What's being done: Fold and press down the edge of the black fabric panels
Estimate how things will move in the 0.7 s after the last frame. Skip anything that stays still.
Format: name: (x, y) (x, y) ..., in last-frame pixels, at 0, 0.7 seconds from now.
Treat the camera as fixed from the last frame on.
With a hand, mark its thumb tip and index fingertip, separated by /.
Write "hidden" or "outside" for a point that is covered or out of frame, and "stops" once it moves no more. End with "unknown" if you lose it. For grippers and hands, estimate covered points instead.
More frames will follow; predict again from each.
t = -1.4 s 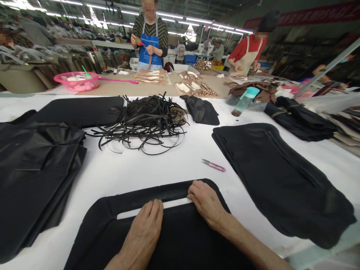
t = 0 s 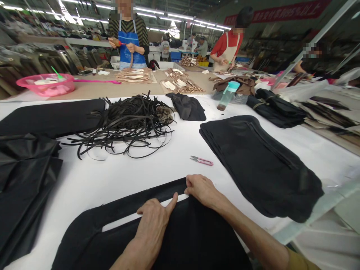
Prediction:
left hand: (154, 209)/(178, 196) (147, 217)/(166, 198)

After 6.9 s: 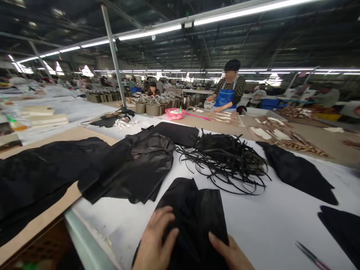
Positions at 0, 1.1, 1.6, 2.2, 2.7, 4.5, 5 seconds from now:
black fabric panel with slit: (188, 225) (220, 250) (213, 256) (221, 250) (230, 265) hidden outside
left hand: (178, 230)/(178, 222) (214, 230)/(214, 238) (203, 224)/(200, 225) (195, 203)/(197, 214) (175, 196)/(175, 200) unknown
right hand: (215, 232)/(206, 226) (220, 244)/(211, 235) (248, 244)/(236, 241) (253, 225)/(266, 252) outside unknown

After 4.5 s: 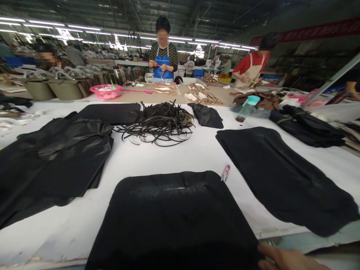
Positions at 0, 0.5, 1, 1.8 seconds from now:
black fabric panel with slit: hidden (176, 227) (175, 228) (169, 231)

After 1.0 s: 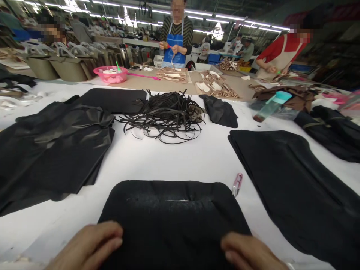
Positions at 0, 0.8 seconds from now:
left hand: (126, 229)/(126, 231) (137, 181)/(134, 186)
right hand: (217, 231)/(216, 233) (190, 176)/(191, 180)

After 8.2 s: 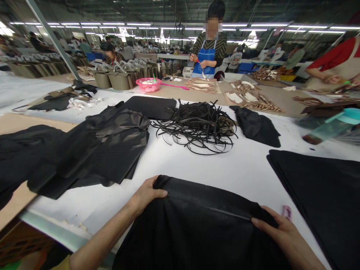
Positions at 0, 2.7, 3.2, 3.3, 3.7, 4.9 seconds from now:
black fabric panel with slit: (200, 232) (194, 195) (199, 203) (200, 205) (206, 216) (206, 216)
thin black strip: hidden hidden (207, 153) (209, 157) (227, 186) outside
right hand: (253, 217)/(249, 208) (269, 205)/(253, 195) (217, 156)/(215, 156) (219, 160)/(217, 162) (241, 194)/(237, 199) outside

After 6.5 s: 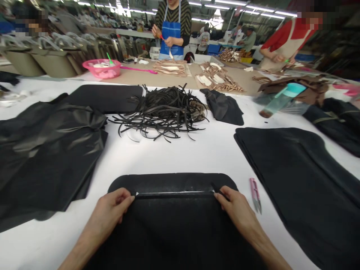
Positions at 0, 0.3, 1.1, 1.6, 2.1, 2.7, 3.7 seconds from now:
thin black strip: (175, 197) (174, 197) (176, 197) (178, 196) (183, 197) (184, 197) (179, 198)
left hand: (134, 197)/(129, 206) (128, 198)/(128, 206) (129, 199)/(127, 206) (129, 201)/(136, 199) (133, 218)/(159, 199) (150, 216)/(162, 204) (166, 208)/(191, 196)
right hand: (216, 194)/(223, 203) (215, 193)/(223, 202) (216, 193)/(222, 202) (216, 193)/(224, 202) (218, 194)/(224, 201) (221, 193)/(224, 201) (204, 213)/(191, 195)

